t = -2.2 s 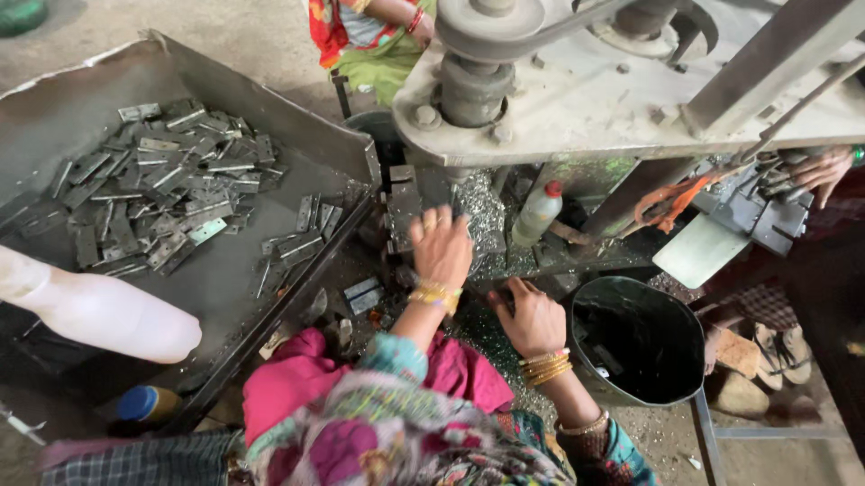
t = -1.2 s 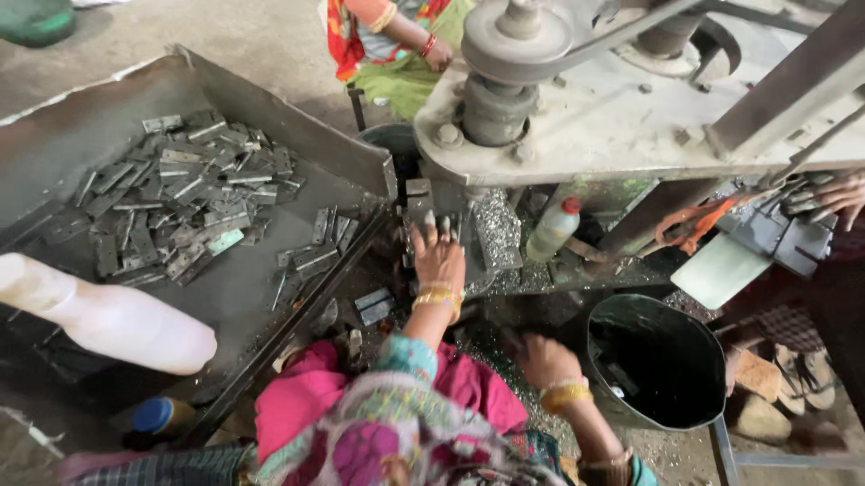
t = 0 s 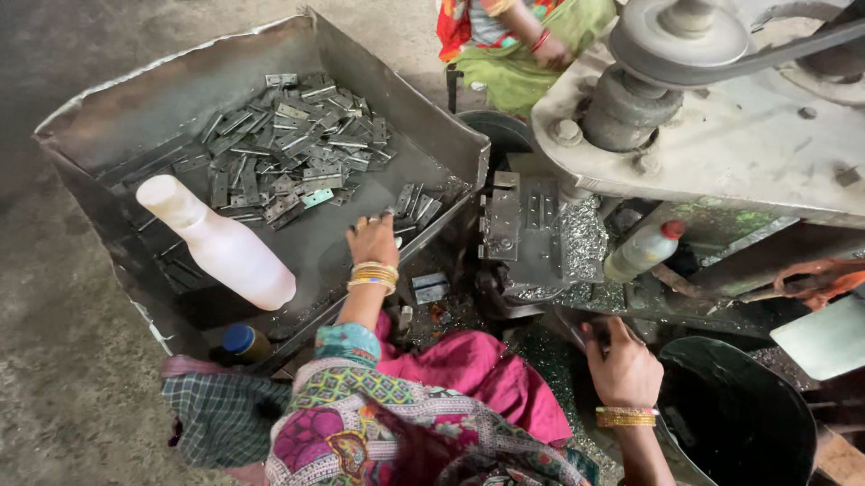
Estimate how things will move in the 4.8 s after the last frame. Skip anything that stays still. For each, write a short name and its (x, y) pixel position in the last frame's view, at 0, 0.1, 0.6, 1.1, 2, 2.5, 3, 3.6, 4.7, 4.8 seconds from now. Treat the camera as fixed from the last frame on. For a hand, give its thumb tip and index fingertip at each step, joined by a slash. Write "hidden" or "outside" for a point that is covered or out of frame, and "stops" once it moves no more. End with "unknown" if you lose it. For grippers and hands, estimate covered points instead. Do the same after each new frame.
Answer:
bent metal lever handle: (557, 316) (553, 313) (559, 315) (556, 315) (550, 290) (554, 287) (557, 292) (564, 302) (554, 331) (553, 328)
small stack of metal hinges: (396, 229) (391, 228) (389, 230) (379, 228) (368, 202) (345, 185) (365, 210) (523, 246) (523, 216) (522, 225)
left hand: (392, 236)/(386, 211) (391, 241)/(383, 216) (400, 241)/(389, 220) (383, 234)/(365, 229) (378, 237)/(366, 219) (345, 227)/(338, 216) (361, 241)/(366, 226) (533, 272)/(520, 249) (529, 244)/(526, 225) (524, 241)/(523, 225)
right hand: (585, 328)/(603, 329) (581, 327)/(598, 328) (582, 339)/(599, 331) (585, 340)/(599, 326) (590, 321)/(601, 318) (599, 319)/(606, 320) (596, 325)/(610, 322) (571, 338)/(595, 322) (559, 364)/(574, 363) (569, 364)/(581, 364)

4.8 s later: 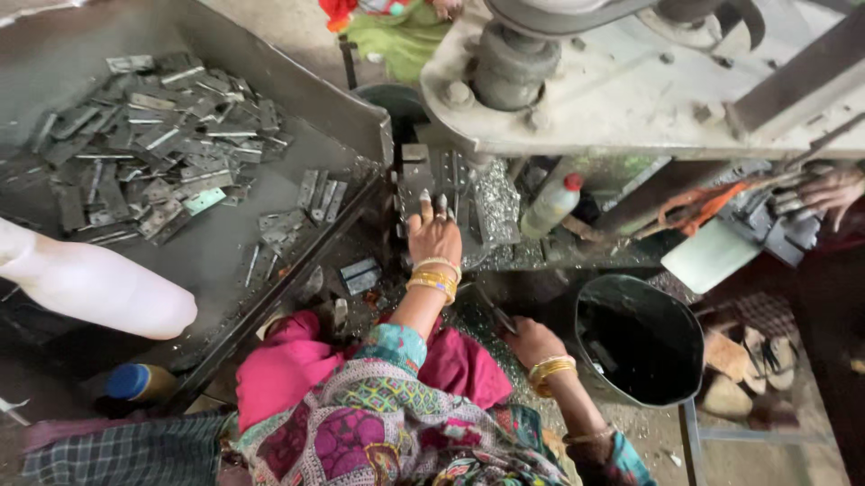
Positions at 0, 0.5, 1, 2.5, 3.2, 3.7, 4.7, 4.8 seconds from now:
bent metal lever handle: (487, 300) (491, 297) (483, 310) (479, 274) (489, 306) (481, 290) (486, 293) (478, 296)
small stack of metal hinges: (439, 204) (439, 192) (439, 194) (444, 226) (446, 204) (433, 186) (444, 184) (438, 178)
left hand: (447, 220)/(445, 203) (444, 212)/(442, 189) (448, 210)/(447, 193) (459, 244)/(454, 226) (457, 226)/(448, 204) (458, 220)/(450, 200) (454, 205)/(452, 184) (456, 202)/(449, 182)
right hand: (505, 330)/(516, 328) (509, 333)/(518, 328) (502, 348)/(509, 339) (505, 285)/(524, 281) (503, 344)/(516, 340) (498, 332)/(511, 328) stops

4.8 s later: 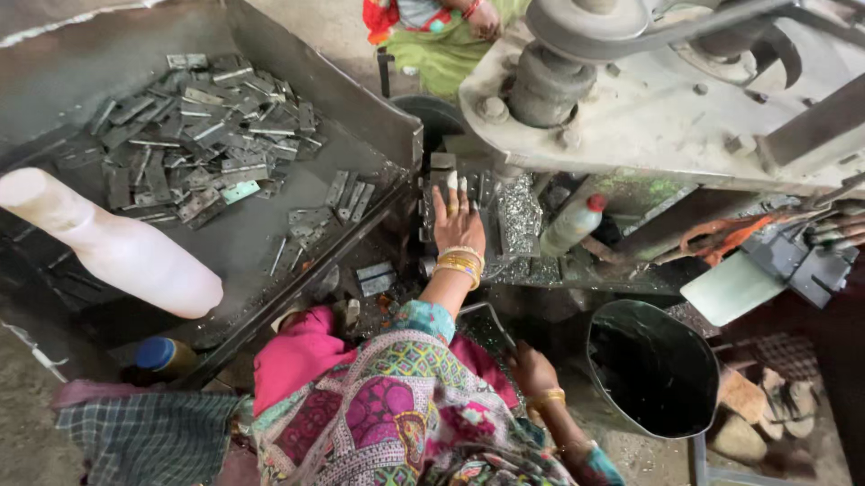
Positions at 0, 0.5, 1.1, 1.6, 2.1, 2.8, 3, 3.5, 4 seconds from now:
bent metal lever handle: (492, 313) (503, 312) (510, 306) (504, 316) (492, 322) (496, 315) (493, 325) (501, 308) (503, 308)
small bunch of steel hinges: (308, 223) (305, 228) (403, 205) (480, 239) (466, 221) (466, 201) (469, 201) (477, 257) (460, 244)
left hand: (478, 217)/(473, 198) (316, 230)/(312, 227) (406, 228)/(412, 216) (491, 261)/(487, 230) (477, 239)/(468, 215) (471, 226)/(470, 208) (477, 221)/(474, 204) (489, 261)/(485, 250) (482, 264)/(471, 239)
right hand: (512, 356)/(519, 351) (527, 337)/(543, 324) (520, 328)/(540, 321) (508, 338)/(527, 318) (506, 362)/(515, 349) (512, 358)/(523, 357) (499, 362)/(510, 357) (528, 309)/(550, 299) (515, 340)/(533, 321)

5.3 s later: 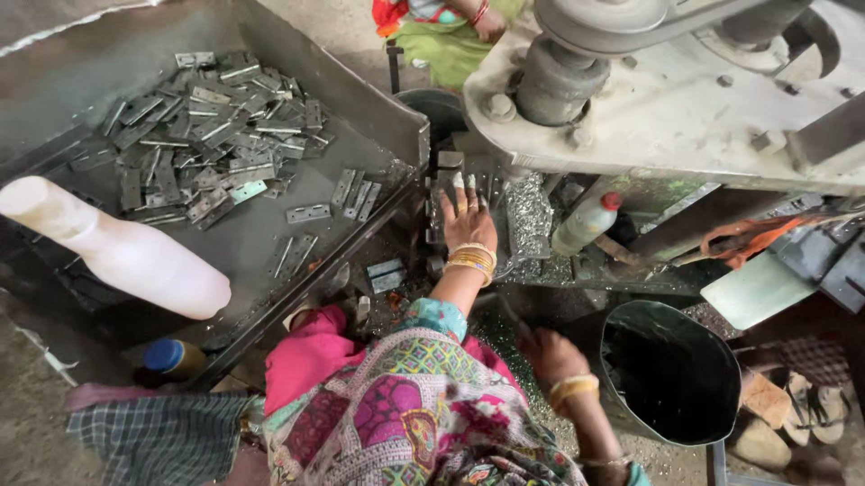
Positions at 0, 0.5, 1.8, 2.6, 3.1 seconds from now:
bent metal lever handle: (504, 308) (501, 303) (506, 307) (534, 291) (534, 291)
flat steel hinge: (308, 213) (308, 213) (328, 221) (467, 275) (478, 261)
left hand: (479, 219)/(476, 193) (360, 208)/(361, 204) (336, 225)/(334, 214) (484, 285)/(483, 276) (488, 270)/(487, 265)
right hand: (525, 352)/(534, 347) (521, 354)/(528, 347) (514, 344)/(536, 312) (483, 303)/(486, 277) (494, 288)/(492, 274)

